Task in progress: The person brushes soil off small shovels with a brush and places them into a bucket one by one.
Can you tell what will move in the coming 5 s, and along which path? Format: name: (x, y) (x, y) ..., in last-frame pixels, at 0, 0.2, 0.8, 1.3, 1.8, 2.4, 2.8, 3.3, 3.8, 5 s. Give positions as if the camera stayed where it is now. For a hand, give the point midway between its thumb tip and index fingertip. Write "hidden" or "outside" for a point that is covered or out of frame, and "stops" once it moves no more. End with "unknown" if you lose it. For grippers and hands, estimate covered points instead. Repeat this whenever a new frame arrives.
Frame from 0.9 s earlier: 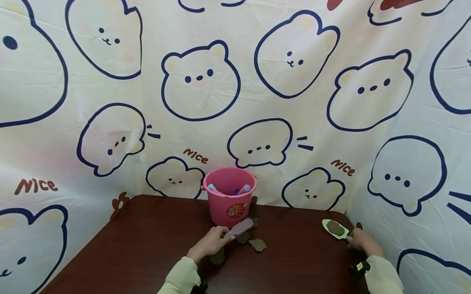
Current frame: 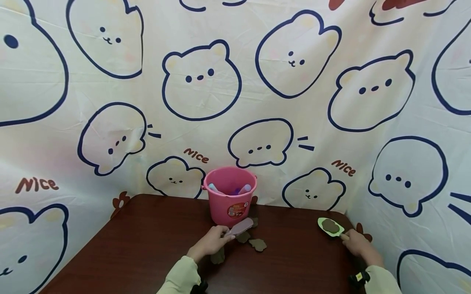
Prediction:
green shovel with wooden handle: (339, 233) (333, 230) (310, 223) (290, 224) (275, 230) (262, 233) (264, 232) (268, 231) (272, 229) (268, 231)
pink brush: (237, 229) (237, 229) (237, 228) (240, 226) (248, 226) (251, 228) (251, 227) (242, 224) (236, 222) (252, 228)
flat brown piece of soil: (330, 225) (325, 222) (300, 216) (280, 219) (266, 226) (249, 225) (250, 225) (251, 226) (250, 222) (243, 223)
left hand: (228, 238) (228, 238) (229, 238) (231, 236) (239, 237) (244, 239) (242, 238) (233, 235) (227, 232) (243, 240)
right hand: (340, 241) (334, 237) (311, 229) (292, 231) (274, 235) (262, 239) (264, 238) (268, 236) (273, 235) (268, 237)

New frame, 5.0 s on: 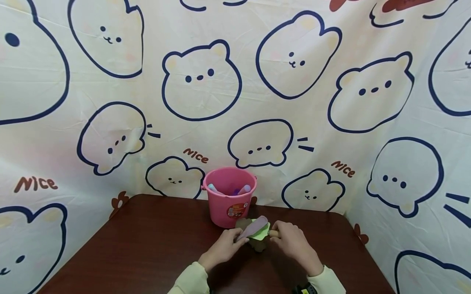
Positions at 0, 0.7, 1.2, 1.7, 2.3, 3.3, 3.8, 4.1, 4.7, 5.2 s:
green shovel with wooden handle: (268, 232) (276, 227) (273, 229) (266, 233) (266, 232) (275, 226) (278, 219) (279, 218) (277, 223) (272, 227)
pink brush: (252, 229) (238, 222) (242, 220) (253, 228) (252, 228) (237, 222) (235, 223) (236, 222) (240, 219) (249, 222)
left hand: (242, 241) (229, 233) (233, 232) (246, 239) (244, 241) (228, 233) (226, 234) (226, 233) (230, 232) (240, 234)
right hand: (267, 238) (276, 233) (273, 234) (265, 237) (266, 237) (274, 233) (277, 227) (279, 226) (274, 231) (269, 235)

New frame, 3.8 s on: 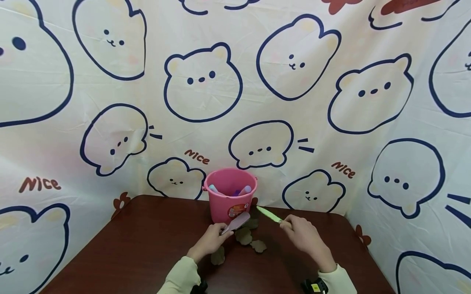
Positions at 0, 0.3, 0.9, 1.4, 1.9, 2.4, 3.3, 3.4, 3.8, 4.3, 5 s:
green shovel with wooden handle: (278, 220) (279, 219) (278, 223) (272, 228) (266, 231) (267, 230) (272, 227) (272, 227) (272, 228) stops
pink brush: (235, 224) (236, 223) (240, 220) (249, 223) (253, 227) (249, 226) (238, 222) (238, 222) (242, 221) (252, 225) (249, 225)
left hand: (227, 234) (227, 234) (231, 232) (241, 235) (245, 238) (242, 238) (230, 233) (230, 233) (234, 233) (244, 236) (240, 236)
right hand: (277, 228) (280, 227) (275, 231) (270, 236) (263, 239) (265, 237) (270, 235) (270, 235) (269, 236) stops

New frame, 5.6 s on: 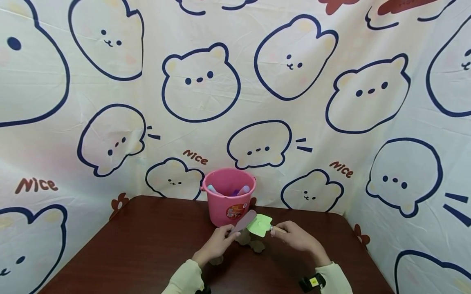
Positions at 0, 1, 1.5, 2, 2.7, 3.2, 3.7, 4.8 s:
green shovel with wooden handle: (270, 228) (269, 229) (265, 232) (267, 232) (272, 228) (274, 225) (279, 219) (254, 179)
pink brush: (241, 223) (240, 221) (250, 224) (249, 226) (240, 223) (236, 221) (235, 222) (216, 233)
left hand: (234, 235) (233, 232) (241, 236) (242, 237) (232, 234) (226, 233) (225, 233) (209, 239)
right hand: (267, 236) (267, 236) (263, 239) (264, 239) (270, 236) (272, 233) (278, 227) (251, 180)

